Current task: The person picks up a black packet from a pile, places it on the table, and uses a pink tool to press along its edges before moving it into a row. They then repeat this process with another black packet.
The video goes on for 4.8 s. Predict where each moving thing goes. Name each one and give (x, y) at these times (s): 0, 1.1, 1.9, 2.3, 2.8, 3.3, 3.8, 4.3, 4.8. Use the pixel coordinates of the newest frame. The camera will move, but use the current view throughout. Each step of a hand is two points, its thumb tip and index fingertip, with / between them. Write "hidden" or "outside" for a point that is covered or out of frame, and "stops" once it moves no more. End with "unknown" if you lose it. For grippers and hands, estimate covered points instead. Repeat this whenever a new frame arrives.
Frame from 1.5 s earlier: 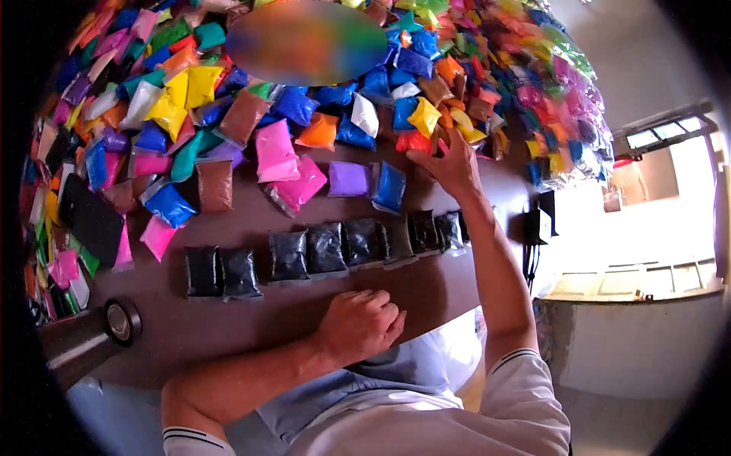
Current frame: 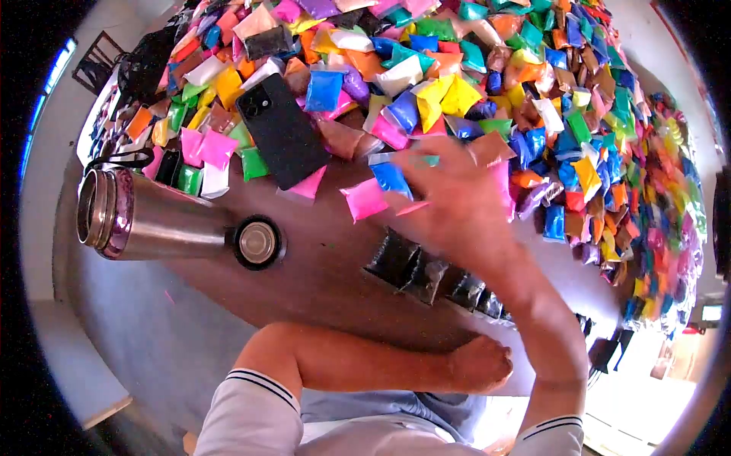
pink plastic tool: (413, 207) (355, 21) (566, 142) (642, 246) (598, 342) (567, 372) (535, 391) (536, 391) (528, 396)
black packet: hidden hidden hidden (606, 251) (574, 337) (556, 359) (517, 390) (513, 393) (510, 397)
black packet: hidden hidden hidden (602, 207) (583, 295) (570, 259) stops
left hand: (497, 377)/(492, 371) (519, 369)/(534, 362) (500, 380)/(500, 374) (506, 375)/(492, 372) (514, 364)/(502, 362) (529, 364)/(503, 361) (510, 404)/(496, 391) (508, 406)/(500, 392) (495, 409)/(480, 401)
right hand: (401, 194)/(403, 163) (340, 34)/(350, 17) outside (624, 230)/(612, 229) (593, 327)/(582, 325) (558, 365)/(553, 362) (521, 393)/(513, 393) (524, 391)/(516, 395) (514, 400)/(506, 399)

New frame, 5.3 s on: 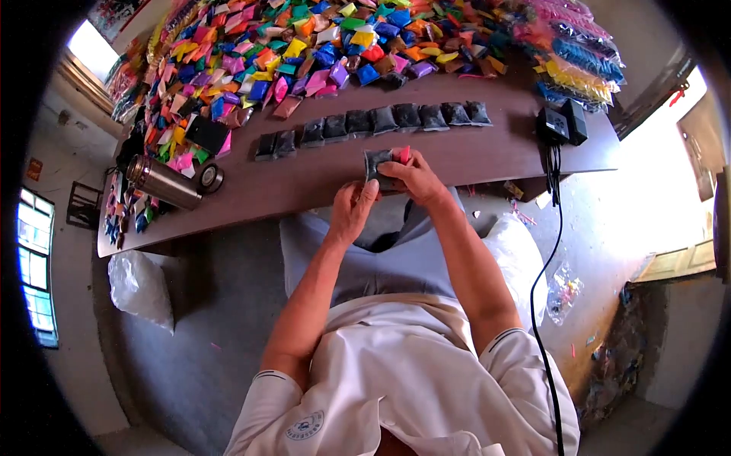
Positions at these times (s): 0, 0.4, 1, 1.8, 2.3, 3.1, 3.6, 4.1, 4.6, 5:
pink plastic tool: (404, 155) (396, 154) (396, 157) (393, 156) (385, 160) (394, 152) (392, 153) (386, 159) (390, 161) (394, 161)
black packet: (379, 168) (380, 170) (380, 172) (376, 168) (373, 167) (376, 169) (379, 173) (363, 173) (366, 172) (369, 170)
right hand: (383, 166)/(385, 171) (376, 166)/(374, 169) (376, 167)/(377, 174) (374, 165)/(375, 173) (371, 169)/(372, 174) (384, 162)/(385, 170) (368, 170)/(379, 172) (364, 166)/(372, 177) (370, 168)/(373, 178) (370, 173)/(373, 178)

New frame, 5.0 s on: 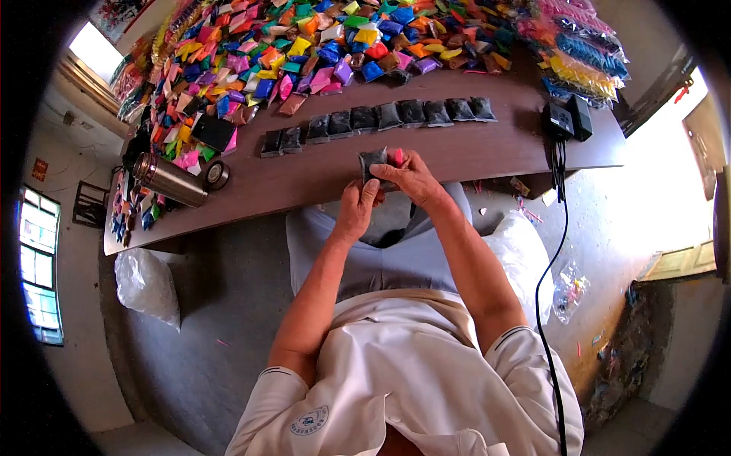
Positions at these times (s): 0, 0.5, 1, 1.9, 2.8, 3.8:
pink plastic tool: (397, 156) (393, 155) (392, 158) (393, 156) (388, 157) (406, 172)

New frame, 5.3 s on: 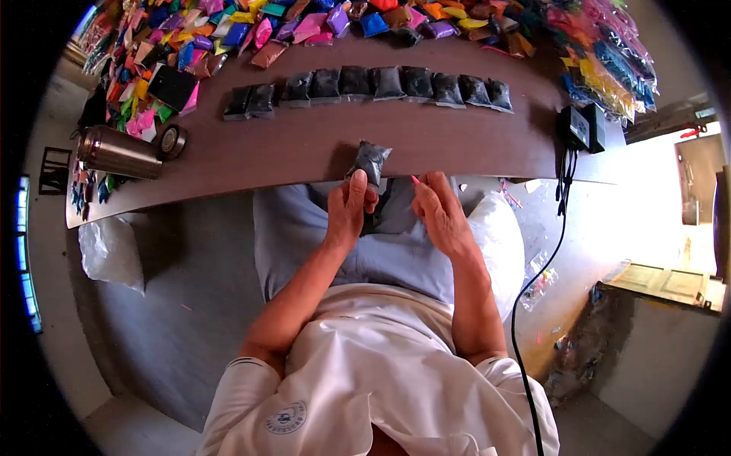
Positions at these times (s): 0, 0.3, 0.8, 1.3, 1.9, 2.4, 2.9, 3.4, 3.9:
pink plastic tool: (415, 180) (411, 167) (372, 160) (388, 149) (377, 142) (376, 145) (388, 141) (397, 148) (371, 159)
left hand: (361, 171)/(372, 200) (360, 171)/(371, 202) (363, 171)/(374, 203) (363, 172)/(370, 209) (365, 164)/(368, 199) (382, 184)/(374, 205) (360, 165)/(378, 195) (370, 168)/(379, 200) (368, 167)/(378, 199)
right hand: (423, 181)/(419, 194) (416, 174)/(420, 171) (383, 162)/(393, 165) (398, 155)/(409, 158) (390, 143)/(400, 146) (372, 154)/(388, 152) (388, 152)/(394, 146) (406, 152)/(407, 162) (380, 163)/(395, 167)

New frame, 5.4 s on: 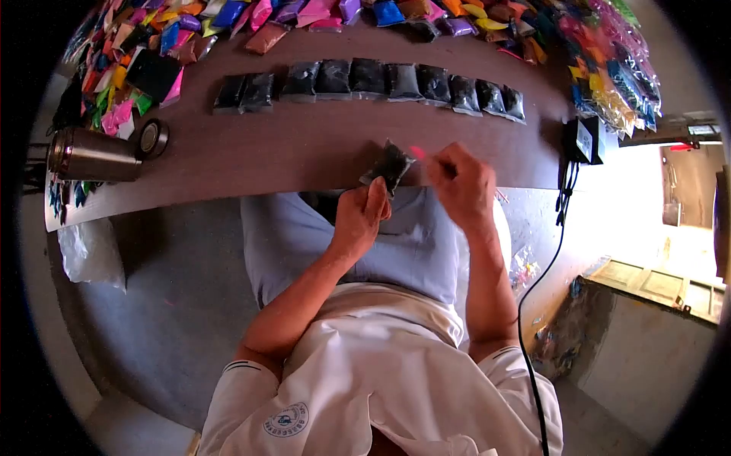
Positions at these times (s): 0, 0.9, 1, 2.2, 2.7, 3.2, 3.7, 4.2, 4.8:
pink plastic tool: (418, 154) (414, 167) (437, 157) (560, 103) (421, 27) (436, 135) (447, 183) (448, 199) (451, 189)
black packet: (389, 166) (402, 166) (420, 158) (547, 122) (535, 115) stops
black packet: (424, 30) (424, 30) (424, 30) (424, 30) (413, 68) (397, 128) (397, 183) (411, 198) (403, 193)
left hand: (380, 180)/(381, 216) (405, 172)/(408, 211) (425, 174)/(422, 210) (364, 203)/(358, 228) (362, 213)/(356, 236) (365, 204)/(373, 235) (395, 197)/(402, 218) (414, 220)/(408, 239) (402, 205)/(400, 235)
right hand: (432, 164)/(440, 170) (423, 173)/(413, 194) (447, 163)/(436, 183) (552, 105)/(550, 106) (420, 33)/(431, 19) (423, 131)/(419, 107) (428, 187)/(415, 164) (420, 193)/(415, 200) (436, 189)/(420, 201)

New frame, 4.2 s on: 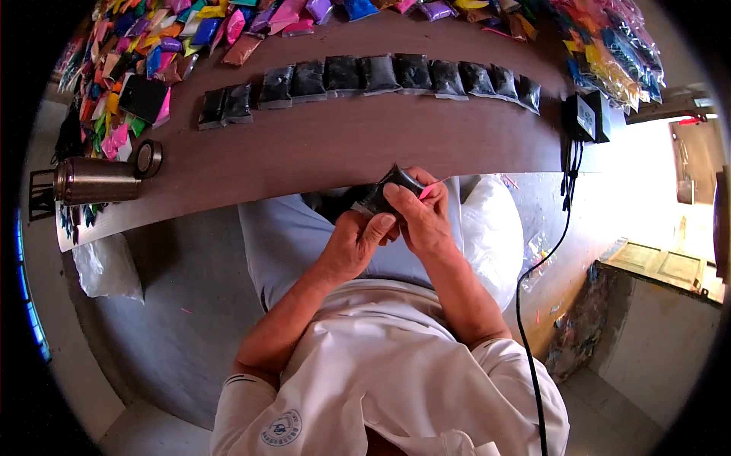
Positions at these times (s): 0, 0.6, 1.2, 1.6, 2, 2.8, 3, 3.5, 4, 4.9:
pink plastic tool: (427, 192) (426, 181) (423, 197) (442, 203) (463, 218) (446, 234) (452, 230) (457, 230) (459, 219) (439, 225)
black packet: (391, 194) (380, 189) (388, 199) (391, 214) (422, 229) (409, 239) (413, 239) (414, 238) (414, 244) (403, 223)
left hand: (393, 217)/(393, 236) (376, 202)/(382, 232) (387, 221)/(390, 245) (370, 222)/(373, 266) (363, 231)/(384, 271) (404, 255)/(402, 267) (406, 255)/(403, 270) (404, 253)/(399, 271) (392, 252)/(395, 280) (403, 247)/(398, 268)
right hand: (394, 188)/(393, 196) (409, 183)/(394, 196) (392, 197)/(386, 211) (422, 220)/(389, 179) (422, 225)/(422, 213) (417, 241)/(412, 248) (421, 236)/(413, 239) (422, 234)/(420, 237) (441, 238)/(400, 209) (404, 233)/(404, 230)

